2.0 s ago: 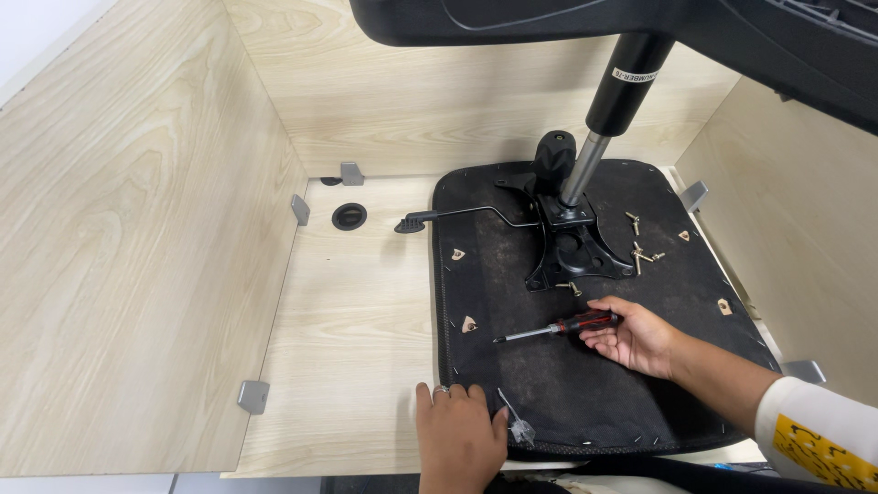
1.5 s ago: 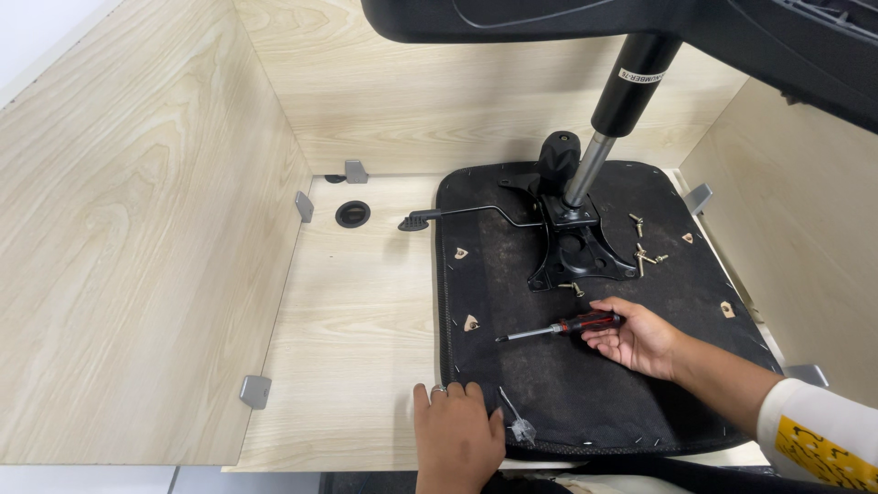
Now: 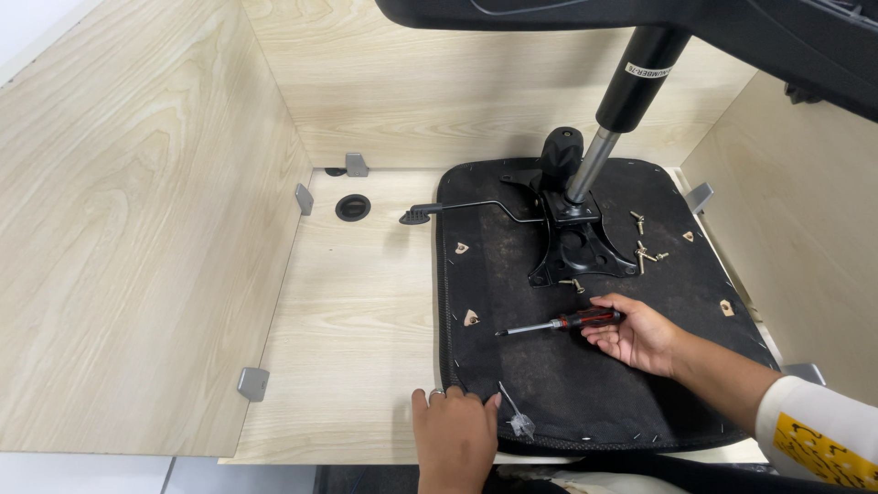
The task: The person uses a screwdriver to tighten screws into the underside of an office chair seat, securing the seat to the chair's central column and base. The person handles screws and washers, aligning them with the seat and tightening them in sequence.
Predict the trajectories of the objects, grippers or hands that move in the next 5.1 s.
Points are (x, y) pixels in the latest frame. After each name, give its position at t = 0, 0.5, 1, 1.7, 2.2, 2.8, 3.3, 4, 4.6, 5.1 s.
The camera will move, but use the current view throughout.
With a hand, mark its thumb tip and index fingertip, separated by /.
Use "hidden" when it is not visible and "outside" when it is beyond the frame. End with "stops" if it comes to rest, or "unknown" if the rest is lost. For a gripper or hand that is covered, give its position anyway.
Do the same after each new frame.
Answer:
left hand: (496, 402)/(470, 417) (498, 401)/(475, 412) (493, 400)/(472, 417) (489, 403)/(468, 431) (490, 399)/(474, 422) (486, 401)/(476, 417) (489, 401)/(471, 421) (491, 406)/(475, 409) (503, 403)/(472, 419) (478, 405)/(474, 403)

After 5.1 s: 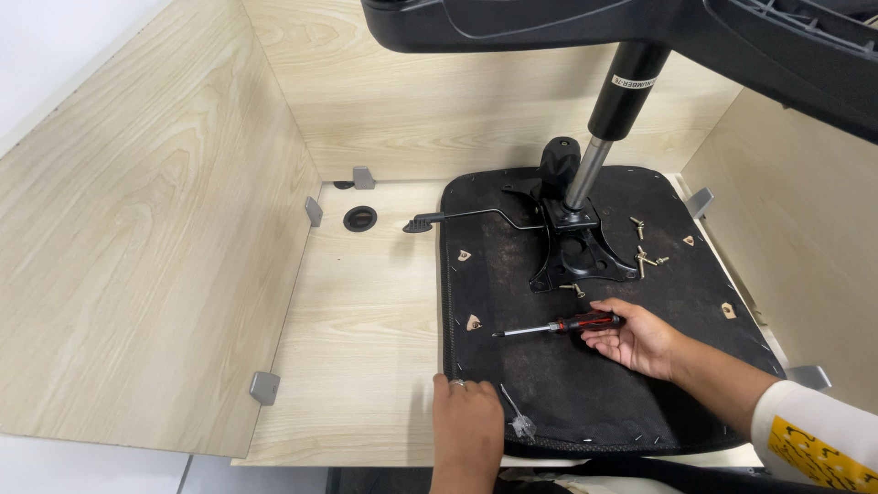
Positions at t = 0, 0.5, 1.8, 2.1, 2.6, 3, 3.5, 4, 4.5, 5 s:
left hand: (481, 412)/(477, 410) (490, 403)/(477, 415) (495, 418)/(484, 424) (491, 404)/(487, 425) (491, 400)/(486, 419) (493, 419)/(483, 411) (480, 413)/(484, 408) (498, 405)/(480, 423) (486, 415)/(480, 420) (500, 398)/(482, 428)

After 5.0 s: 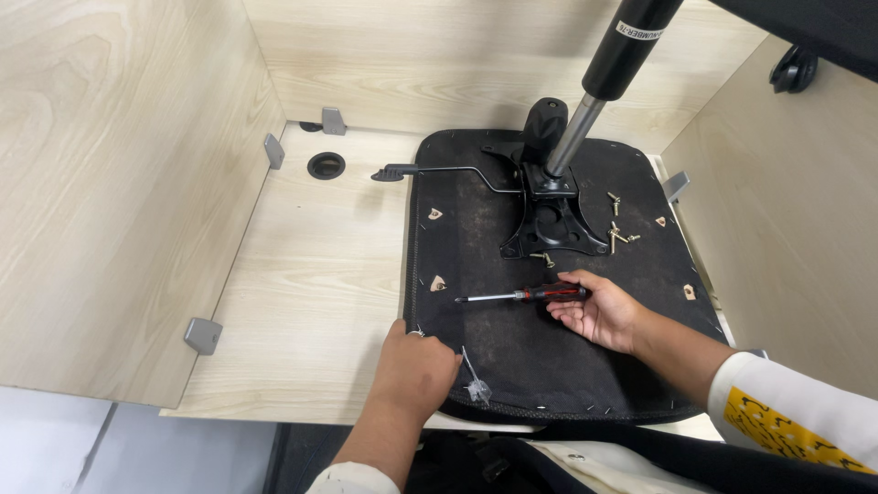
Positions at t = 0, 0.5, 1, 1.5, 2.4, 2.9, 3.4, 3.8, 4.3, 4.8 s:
red and black screwdriver: (530, 294) (530, 294) (528, 297) (528, 295) (637, 250) (639, 255) (654, 260) (704, 256) (749, 267) (724, 266)
black office chair: (553, 222) (553, 222) (553, 222) (553, 222) (553, 227) (549, 228) (557, 231) (593, 228) (612, 224) (637, 223)
left hand: (456, 359)/(434, 387) (433, 366)/(439, 375) (431, 373)/(435, 392) (446, 309)/(430, 320) (536, 352)/(487, 278) (530, 344)/(485, 276) (532, 342)/(491, 275) (549, 332)/(509, 272) (531, 316)/(487, 269) (586, 300)/(557, 256)
right hand: (564, 273)/(554, 297) (565, 272)/(554, 297) (565, 276)/(554, 299) (568, 275)/(553, 294) (625, 276)/(639, 293) (628, 280)/(652, 283) (646, 282)/(666, 286) (693, 274)/(698, 287) (720, 299)/(740, 285) (711, 309)/(719, 289)

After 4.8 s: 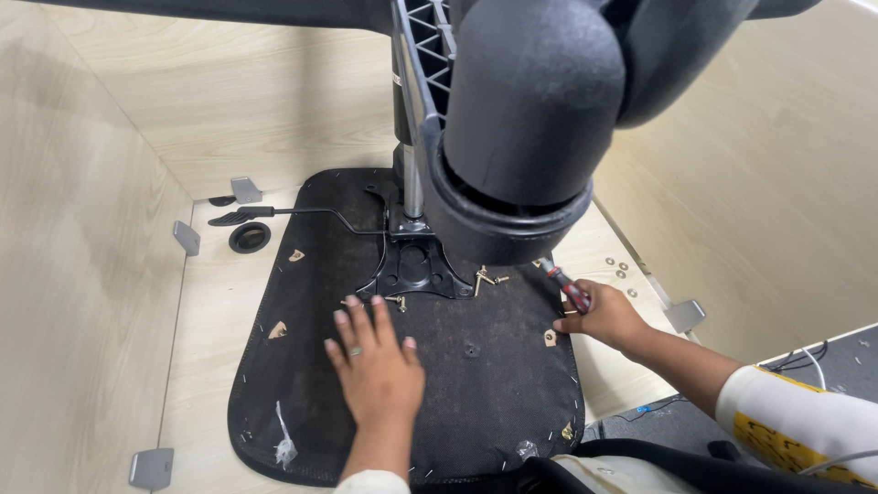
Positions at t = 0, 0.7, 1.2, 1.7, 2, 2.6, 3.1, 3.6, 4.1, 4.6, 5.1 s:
red and black screwdriver: (564, 283) (566, 332) (599, 367) (600, 380) (606, 378) (608, 384) (599, 365) (601, 382) (602, 376) (614, 369) (601, 378)
left hand: (407, 342)/(373, 301) (527, 369)/(529, 353) (530, 369)/(534, 365) (509, 363)/(513, 357) (514, 366)/(520, 360) (591, 391)/(592, 356) (618, 393)/(597, 378) (627, 400)/(606, 379) (629, 401)/(611, 370) (625, 396)/(604, 372) (615, 401)/(596, 370)
right hand: (554, 329)/(566, 306) (599, 347)/(590, 330) (605, 375)/(589, 359) (609, 383)/(593, 369) (618, 381)/(600, 364) (626, 396)/(605, 360) (606, 383)/(606, 357) (614, 405)/(606, 377) (620, 393)/(612, 365) (618, 374)/(637, 362) (625, 387)/(599, 379)

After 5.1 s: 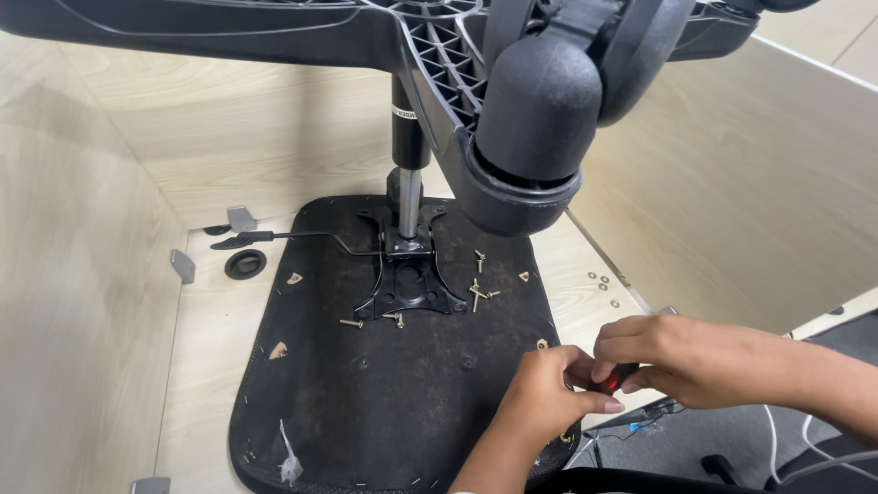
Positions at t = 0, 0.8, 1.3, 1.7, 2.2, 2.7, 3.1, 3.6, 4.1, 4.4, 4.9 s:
red and black screwdriver: (604, 384) (594, 383) (589, 386) (588, 383) (593, 379) (606, 400) (609, 405) (599, 333) (525, 341) (510, 351) (515, 365)
left hand: (617, 409)/(599, 379) (619, 408)/(587, 376) (606, 408)/(594, 377) (605, 409)/(591, 379) (620, 414)/(592, 377) (556, 451)/(549, 418) (566, 457)/(561, 438) (558, 447)/(554, 435) (558, 456)/(548, 436) (561, 451)/(543, 433) (550, 471)/(566, 440)
right hand: (627, 391)/(601, 383) (612, 415)/(587, 388) (614, 394)/(596, 379) (598, 389)/(597, 360) (608, 399)/(591, 374) (623, 416)/(597, 385) (637, 416)/(614, 392) (615, 332)/(611, 314) (555, 328)/(551, 317) (538, 339)/(536, 331) (546, 354)/(540, 345)

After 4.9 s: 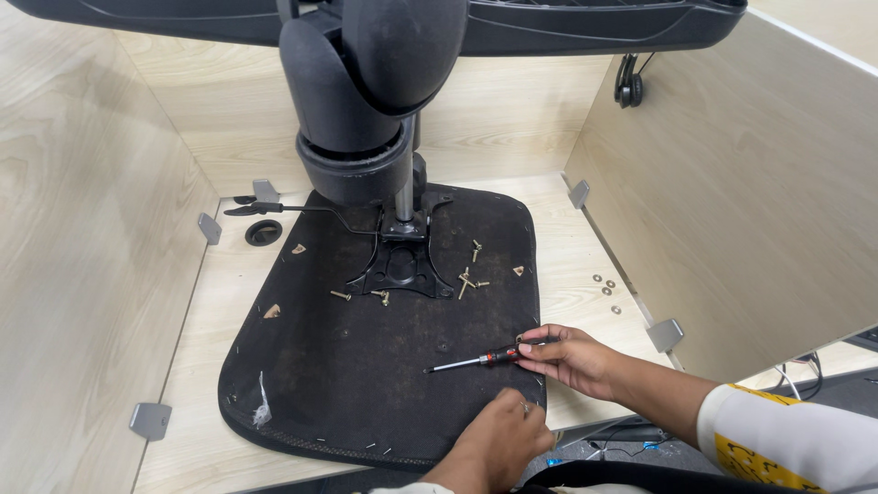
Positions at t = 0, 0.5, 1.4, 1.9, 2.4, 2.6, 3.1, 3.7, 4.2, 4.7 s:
left hand: (520, 465)/(541, 436) (529, 458)/(533, 441) (530, 439)/(521, 426) (539, 444)/(521, 430) (547, 446)/(522, 430) (537, 442)/(527, 428) (531, 440)/(523, 426) (544, 441)/(523, 432) (544, 436)/(512, 432) (537, 424)/(514, 427)

